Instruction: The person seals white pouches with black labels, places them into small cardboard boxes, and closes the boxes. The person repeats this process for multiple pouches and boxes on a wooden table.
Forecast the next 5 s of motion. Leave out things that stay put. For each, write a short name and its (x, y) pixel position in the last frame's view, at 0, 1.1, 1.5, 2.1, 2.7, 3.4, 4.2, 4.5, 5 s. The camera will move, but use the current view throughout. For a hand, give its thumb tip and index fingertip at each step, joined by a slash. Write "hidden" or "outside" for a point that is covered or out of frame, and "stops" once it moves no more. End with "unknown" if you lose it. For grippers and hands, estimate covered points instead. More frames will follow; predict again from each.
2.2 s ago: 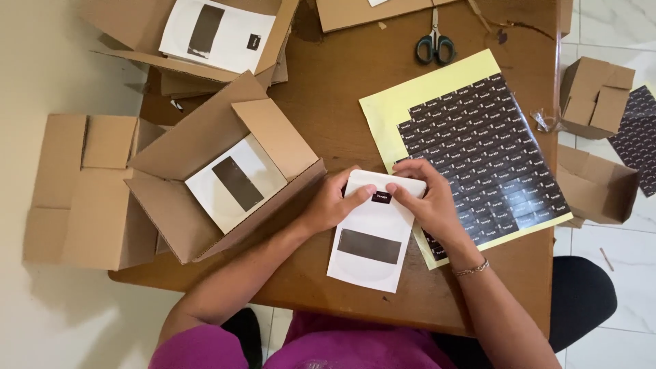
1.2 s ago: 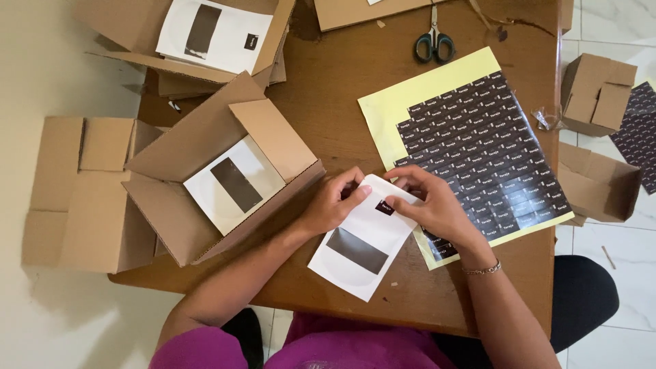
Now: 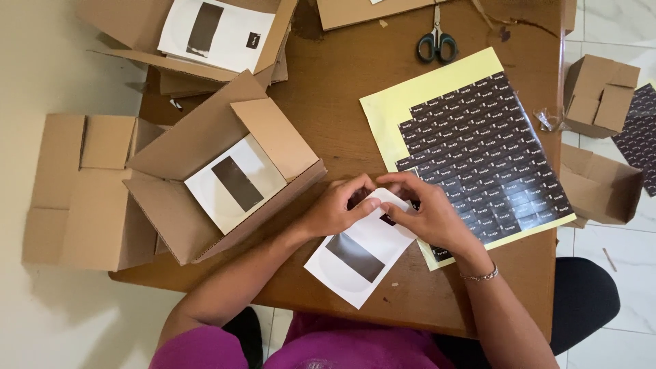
white pouch with black label and window: (365, 247) (362, 238) (364, 232) (365, 223) (368, 217) (371, 215) stops
left hand: (377, 199)/(372, 195) (372, 190)/(363, 199) (376, 187)/(363, 199) (372, 177)/(362, 196) (360, 166)/(361, 183) stops
right hand: (386, 211)/(380, 181) (385, 206)/(380, 177) (389, 202)/(389, 165) (398, 188)/(401, 159) (409, 179)/(413, 151) (410, 176)/(420, 149) (413, 177)/(422, 148) (412, 177)/(419, 148) (409, 178)/(416, 152)

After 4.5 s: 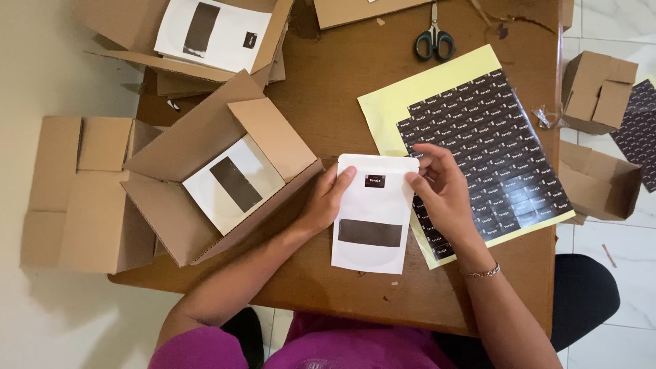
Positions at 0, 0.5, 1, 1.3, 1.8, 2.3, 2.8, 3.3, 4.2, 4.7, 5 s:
white pouch with black label and window: (373, 213) (373, 216) (374, 219) (373, 224) (373, 228) (372, 227) (372, 226) (371, 231) (365, 236) stops
left hand: (358, 162)/(362, 181) (360, 165)/(363, 185) (367, 170)/(362, 187) (368, 175)/(363, 190) (373, 180)/(362, 194) (371, 180)/(365, 191) (373, 182)/(368, 191) (371, 186)/(365, 190) (370, 188)/(366, 190) (371, 191)/(365, 193) (368, 184)/(364, 187)
right hand: (411, 175)/(417, 147) (408, 177)/(414, 151) (402, 182)/(409, 151) (397, 187)/(406, 152) (392, 191)/(398, 160) (391, 188)/(395, 163) (389, 187)/(395, 163) (387, 196)/(397, 162) (380, 194)/(384, 187) stops

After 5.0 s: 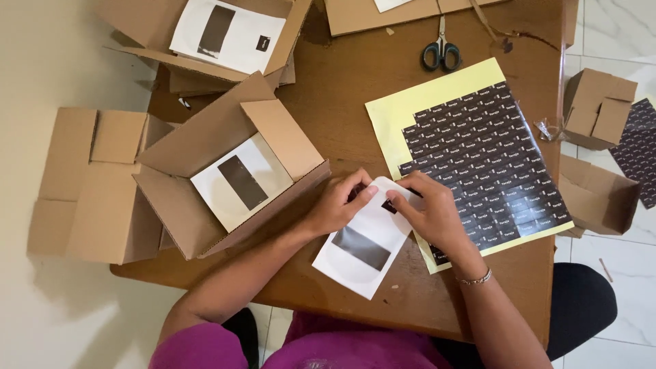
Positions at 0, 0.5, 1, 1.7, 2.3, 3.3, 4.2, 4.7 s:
white pouch with black label and window: (368, 238) (364, 243) (361, 245) (363, 239) (366, 226) (373, 213) (342, 208) (404, 210)
left hand: (374, 187)/(370, 191) (377, 191)/(375, 197) (376, 196)/(375, 196) (378, 191)/(376, 191) (367, 178)/(364, 180) (368, 171)/(375, 165) (353, 181)/(386, 191) (340, 165)/(383, 175)
right hand: (388, 195)/(391, 192) (385, 202)/(389, 201) (385, 202)/(388, 200) (388, 201)/(392, 198) (394, 190)/(399, 191) (410, 181)/(419, 187) (408, 184)/(406, 153) (438, 166)/(432, 171)

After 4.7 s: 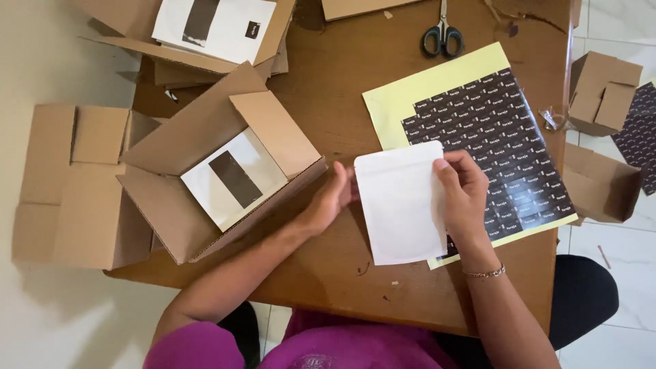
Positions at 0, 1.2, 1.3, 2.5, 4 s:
white pouch with black label and window: (404, 205) (384, 219) (383, 220) (383, 230) (372, 237)
left hand: (337, 159)/(382, 169) (374, 179)/(363, 191) (376, 179)/(367, 190) (378, 190)/(373, 195) (376, 187)/(382, 182)
right hand: (440, 158)/(434, 164) (404, 180)/(410, 188) (404, 180)/(409, 188) (396, 189)/(405, 166) (389, 195)/(388, 194)

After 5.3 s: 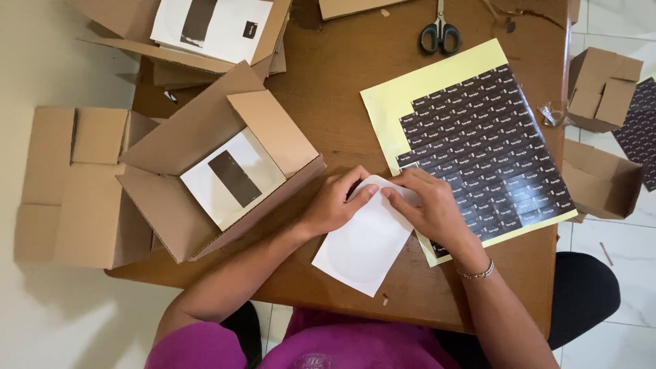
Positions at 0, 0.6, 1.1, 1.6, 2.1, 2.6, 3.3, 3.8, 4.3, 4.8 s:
white pouch with black label and window: (367, 236) (367, 236) (364, 234) (367, 225) (364, 224) (366, 220) (364, 220) (369, 214) (380, 210) (379, 215)
left hand: (373, 188)/(370, 187) (376, 188)/(376, 182) (368, 183)/(368, 180) (367, 180)/(363, 185) (363, 180)/(364, 182) (359, 167)/(357, 152) (354, 168)/(354, 148) (363, 162)/(363, 146) (362, 165)/(370, 167) (362, 169)/(359, 182)
right hand: (387, 192)/(386, 189) (386, 191)/(389, 190) (388, 191)/(385, 181) (395, 185)/(393, 171) (395, 185)/(394, 164) (394, 184)/(394, 180) (385, 188)/(394, 196) (389, 178)/(402, 191) (400, 165)/(407, 183) (402, 170)/(403, 181)

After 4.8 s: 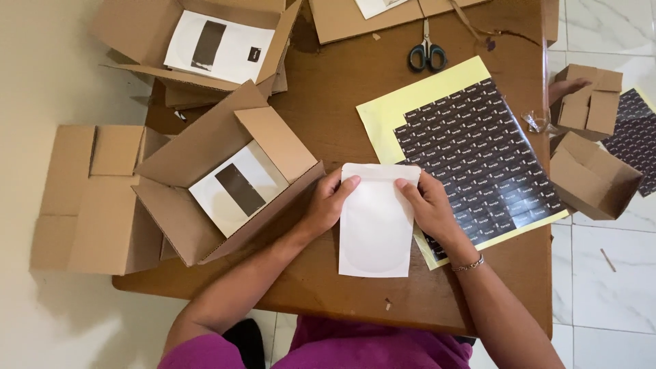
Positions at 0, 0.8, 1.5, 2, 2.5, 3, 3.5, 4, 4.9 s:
left hand: (360, 176)/(358, 188) (366, 179)/(355, 197) (369, 173)/(362, 192) (361, 172)/(362, 185) (366, 176)/(362, 191) (361, 180)/(367, 182) (364, 184)/(375, 169) (361, 180)/(373, 176) (373, 184)/(363, 197)
right hand: (398, 176)/(399, 187) (405, 176)/(406, 186) (399, 179)/(406, 186) (403, 173)/(406, 178) (400, 176)/(402, 181) (391, 185)/(393, 188) (396, 185)/(399, 191) (395, 191)/(392, 189) (399, 186)/(396, 166)

